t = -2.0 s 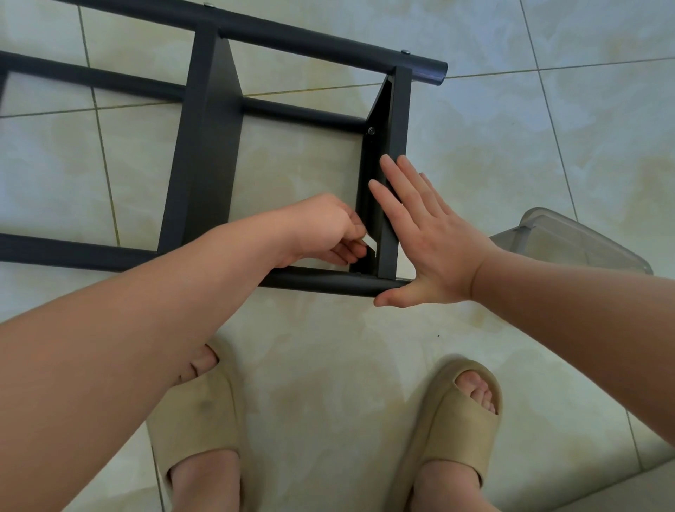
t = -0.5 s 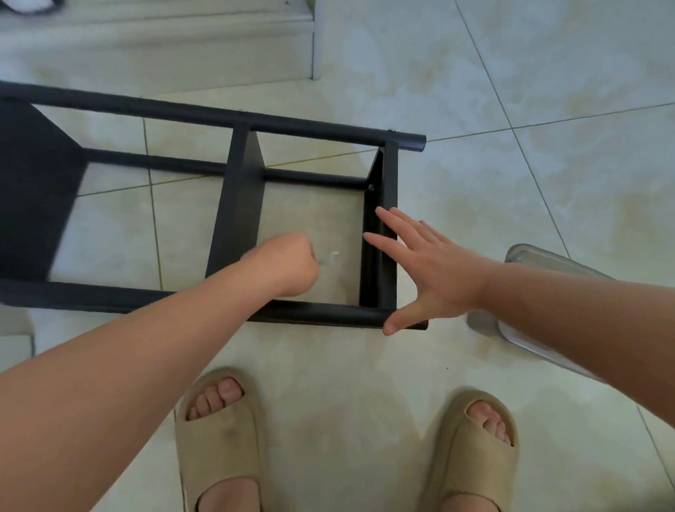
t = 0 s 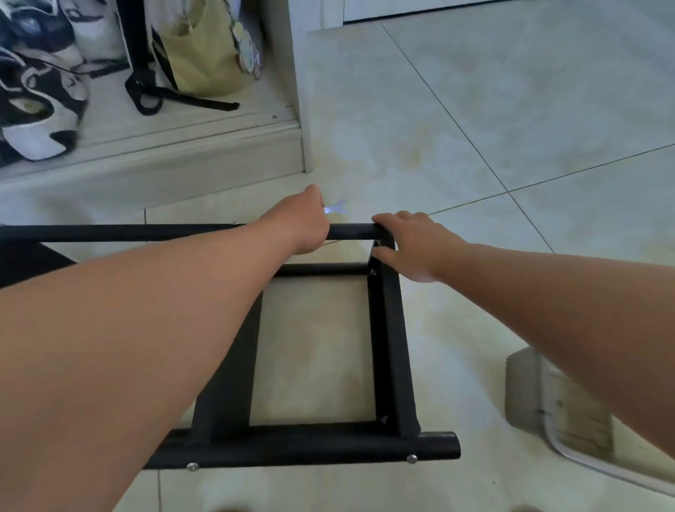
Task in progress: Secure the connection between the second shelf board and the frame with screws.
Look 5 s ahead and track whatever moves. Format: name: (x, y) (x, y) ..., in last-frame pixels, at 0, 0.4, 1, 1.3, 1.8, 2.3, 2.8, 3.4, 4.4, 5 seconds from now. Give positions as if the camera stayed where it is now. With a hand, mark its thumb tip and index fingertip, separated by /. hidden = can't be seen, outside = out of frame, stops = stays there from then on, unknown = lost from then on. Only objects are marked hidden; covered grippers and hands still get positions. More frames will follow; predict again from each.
black three-tier shelf rack: (232, 354) (225, 385) outside outside outside outside outside outside outside outside
small silver wrench: (331, 209) (344, 218) outside outside outside outside outside outside outside outside
left hand: (312, 210)/(315, 211) (317, 218)/(324, 224) outside outside outside outside outside outside outside outside
right hand: (376, 247)/(374, 220) (379, 273)/(404, 240) outside outside outside outside outside outside outside outside

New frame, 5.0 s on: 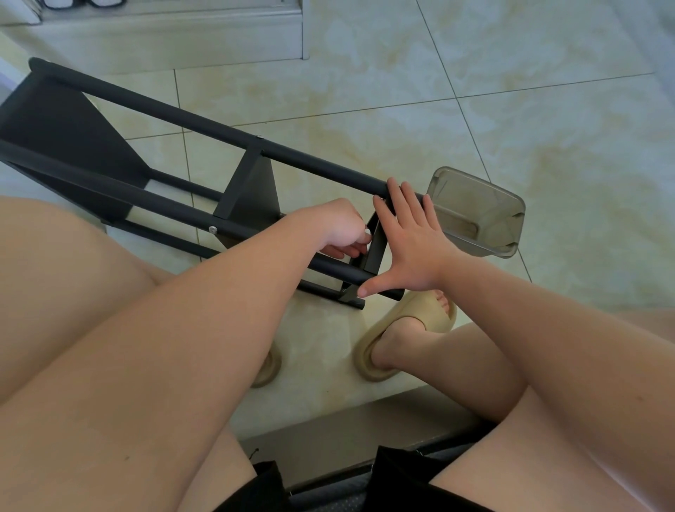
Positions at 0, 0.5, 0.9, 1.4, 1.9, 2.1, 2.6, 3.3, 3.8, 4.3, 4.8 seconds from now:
small silver wrench: (367, 239) (365, 245) (362, 247) (359, 253) (357, 259) (356, 261) (357, 250) (360, 238) (365, 235) (362, 243) (359, 246)
left hand: (367, 233)/(367, 239) (361, 237)/(364, 246) (354, 239)/(363, 248) (350, 246)/(354, 259) (344, 256)/(349, 258) (344, 258)/(349, 259) (350, 242)/(355, 247) (367, 217)/(367, 220) (362, 225)/(364, 232) (357, 231)/(361, 242) (353, 232)/(358, 241)

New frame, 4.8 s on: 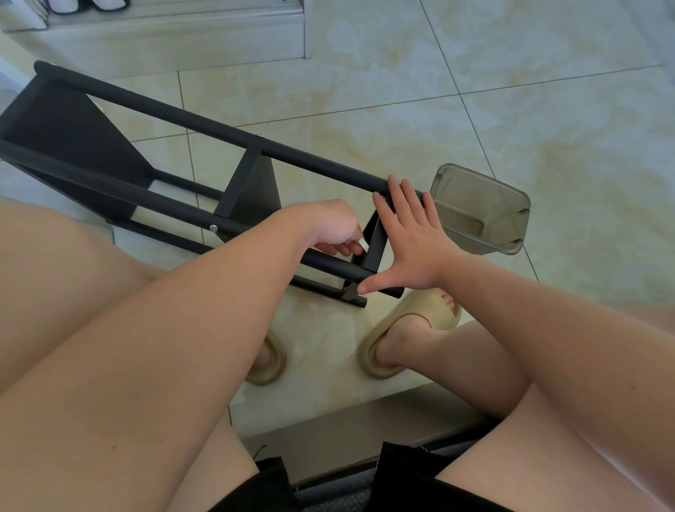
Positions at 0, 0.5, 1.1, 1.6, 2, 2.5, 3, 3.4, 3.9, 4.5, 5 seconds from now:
small silver wrench: (363, 244) (360, 250) (358, 257) (358, 248) (360, 243) (369, 227) (368, 230) (366, 237) (363, 241) (358, 247) (356, 253)
left hand: (356, 230)/(362, 239) (350, 242)/(354, 255) (345, 253)/(349, 259) (350, 244)/(360, 243) (364, 229)/(364, 235) (367, 216)/(372, 221) (366, 217)/(369, 224) (363, 227)/(365, 236) (357, 229)/(365, 240) (348, 241)/(352, 256) (344, 248)/(341, 256)

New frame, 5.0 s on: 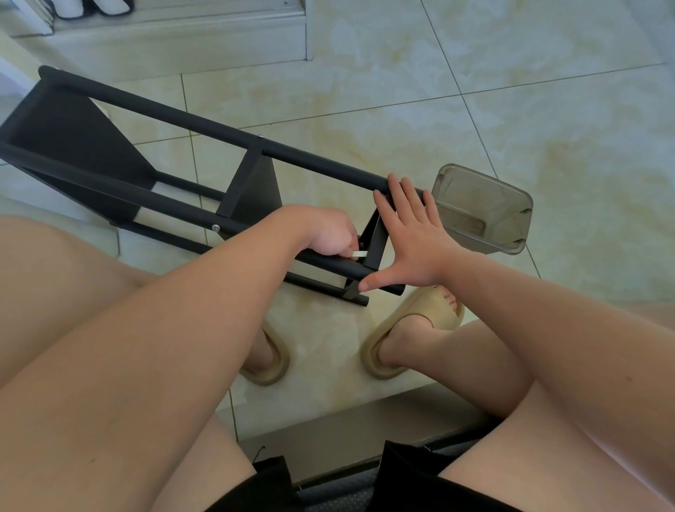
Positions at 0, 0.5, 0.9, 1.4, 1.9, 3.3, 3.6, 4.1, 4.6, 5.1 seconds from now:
black three-tier shelf rack: (251, 194) (256, 193) (281, 170) (325, 182) (346, 194) stops
small silver wrench: (359, 253) (337, 204) (287, 159) (335, 177) (337, 199) (344, 206) (348, 198) (348, 201) (348, 195) (347, 202)
left hand: (346, 249)/(343, 256) (310, 202)/(312, 202) (269, 166)/(273, 172) (321, 179)/(331, 191) (316, 204)/(323, 214) (339, 194)/(338, 199) (344, 185)/(346, 190) (348, 189)/(352, 196) (345, 184)/(345, 188) (339, 195)/(347, 202)
right hand: (354, 285)/(378, 189) (368, 267)/(386, 177) (430, 201)/(434, 180) (399, 206)/(423, 157) (371, 222)/(384, 217) (343, 240)/(351, 157) (343, 238)/(357, 152) stops

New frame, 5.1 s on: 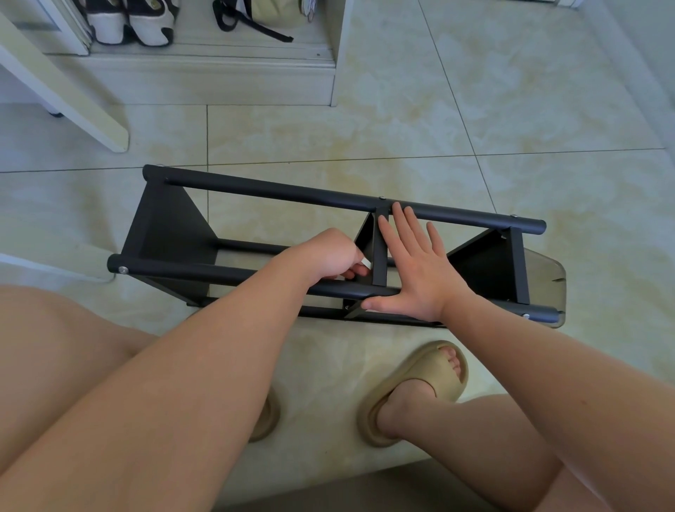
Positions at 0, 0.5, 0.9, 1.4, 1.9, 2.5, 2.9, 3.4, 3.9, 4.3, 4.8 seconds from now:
left hand: (358, 254)/(366, 263) (354, 262)/(363, 271) (353, 268)/(361, 277) (351, 274)/(357, 282) (350, 259)/(358, 265) (367, 240)/(364, 240) (363, 240)/(365, 244) (367, 244)/(365, 248) (360, 248)/(363, 254) (354, 254)/(363, 261) (350, 267)/(354, 281)

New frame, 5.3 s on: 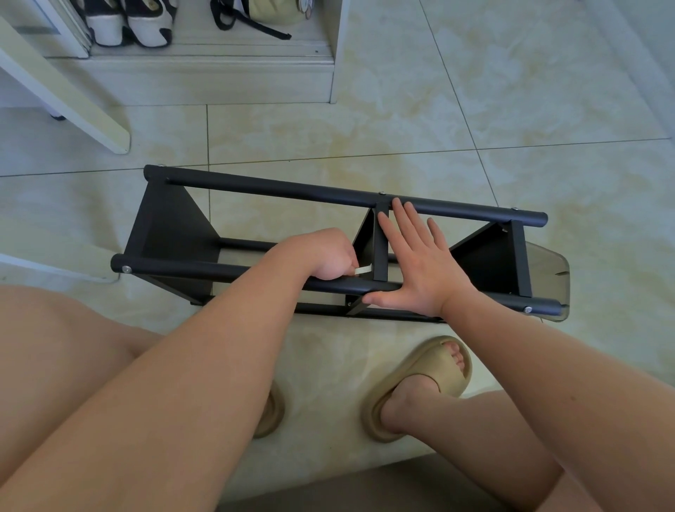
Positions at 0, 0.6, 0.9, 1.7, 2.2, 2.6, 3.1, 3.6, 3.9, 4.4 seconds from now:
small silver wrench: (363, 270) (366, 257) (364, 253) (368, 252) (367, 255) (366, 258) (364, 263) (364, 270) (358, 271) (365, 256)
left hand: (347, 269)/(349, 276) (366, 245)/(366, 249) (363, 239)/(363, 240) (363, 239)/(365, 246) (362, 243)/(365, 251) (356, 251)/(365, 258) (353, 258)/(364, 267) (352, 271)/(358, 278) (347, 268)/(354, 272) (366, 247)/(364, 248)

